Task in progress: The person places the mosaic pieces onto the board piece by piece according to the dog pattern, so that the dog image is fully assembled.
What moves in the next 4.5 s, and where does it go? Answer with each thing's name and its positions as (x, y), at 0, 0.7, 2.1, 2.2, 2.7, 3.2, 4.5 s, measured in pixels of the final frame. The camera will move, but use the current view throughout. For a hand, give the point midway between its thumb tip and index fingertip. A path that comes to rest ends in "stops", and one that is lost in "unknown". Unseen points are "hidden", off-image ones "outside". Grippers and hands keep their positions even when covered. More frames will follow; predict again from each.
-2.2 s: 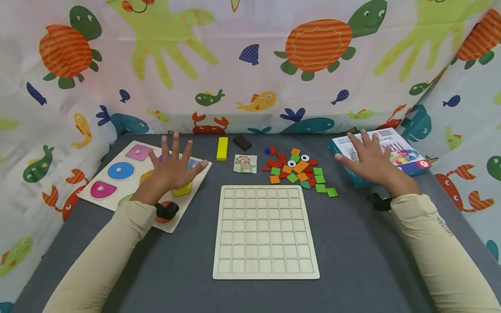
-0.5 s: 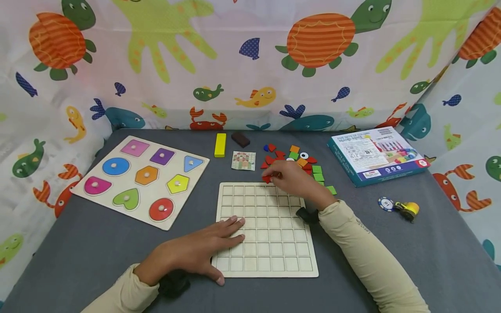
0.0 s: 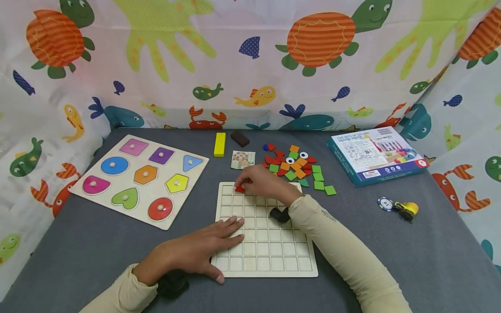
orange square tile: hidden hidden (271, 176) (269, 176) (249, 188) stops
right hand: (241, 186) (241, 183) (271, 176) (269, 175) (250, 184) (251, 185) (280, 169)

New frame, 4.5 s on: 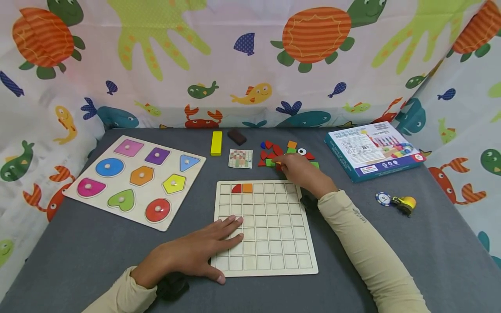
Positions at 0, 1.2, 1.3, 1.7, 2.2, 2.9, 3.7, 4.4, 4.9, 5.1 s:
red quarter-circle tile: (279, 166) (256, 187) (257, 187) (256, 188) (261, 187) stops
red quarter-circle tile: (305, 163) (305, 163) (305, 163) (305, 163) (305, 163) (305, 162) (291, 158) (260, 171) (234, 189) (228, 195)
right hand: (278, 167) (257, 187) (257, 188) (257, 187) (278, 173) (305, 164) (291, 158) (259, 172) (234, 187) (229, 193)

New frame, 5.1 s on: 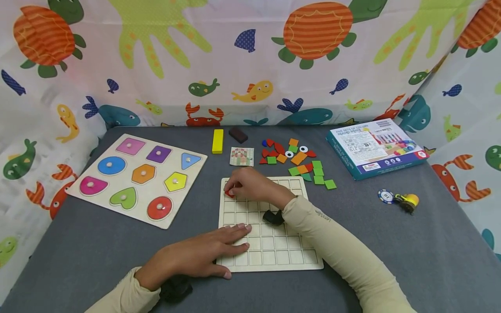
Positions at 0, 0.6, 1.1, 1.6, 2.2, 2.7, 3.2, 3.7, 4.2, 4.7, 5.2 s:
green square tile: (272, 160) (272, 160) (272, 160) (272, 160) (277, 163) (272, 166) (266, 170) (238, 189) (230, 204) stops
right hand: (230, 191) (229, 195) (242, 177) (264, 163) (275, 165) (278, 164) (263, 168) (240, 184) (231, 200) (231, 203) (237, 194)

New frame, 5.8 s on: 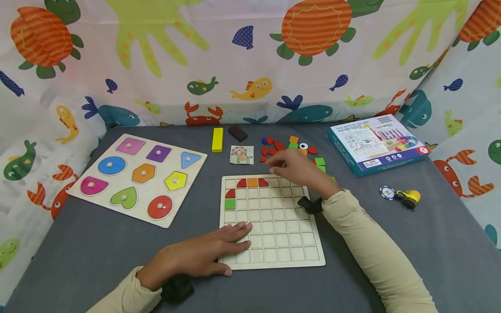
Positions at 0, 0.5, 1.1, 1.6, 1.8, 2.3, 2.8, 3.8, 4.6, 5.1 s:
red quarter-circle tile: hidden hidden (311, 165) (310, 168) (308, 164) (280, 176) (245, 196) (229, 215) stops
right hand: (270, 169) (302, 158) (311, 163) (312, 166) (307, 164) (280, 175) (247, 193) (228, 212) (246, 187) (274, 160)

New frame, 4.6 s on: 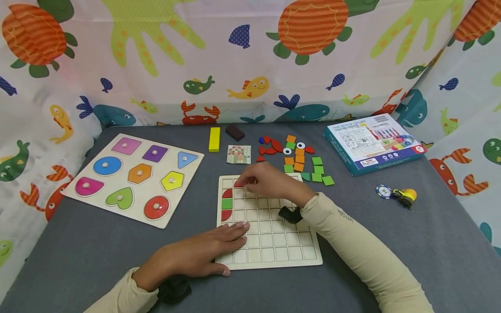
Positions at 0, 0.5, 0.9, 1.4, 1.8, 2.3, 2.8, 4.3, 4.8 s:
round white eye tile: (287, 151) (287, 151) (287, 152) (285, 152) (286, 154) (281, 155) (262, 167) (239, 194) (239, 194)
right hand: (244, 186) (271, 160) (288, 151) (285, 151) (285, 154) (281, 155) (262, 165) (247, 179) (266, 158)

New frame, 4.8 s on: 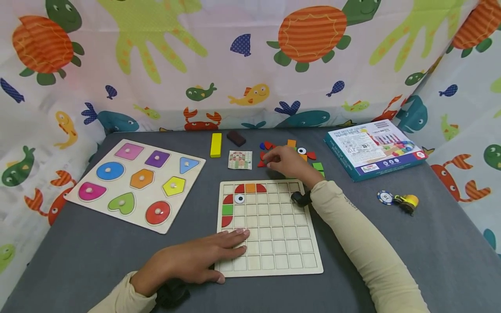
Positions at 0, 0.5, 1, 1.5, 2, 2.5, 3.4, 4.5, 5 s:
red triangle tile: (261, 164) (261, 164) (260, 165) (258, 165) (259, 174) (253, 185) (250, 199) stops
right hand: (267, 163) (265, 163) (263, 167) (261, 164) (262, 172) (256, 184) (252, 197) (292, 155) (302, 148)

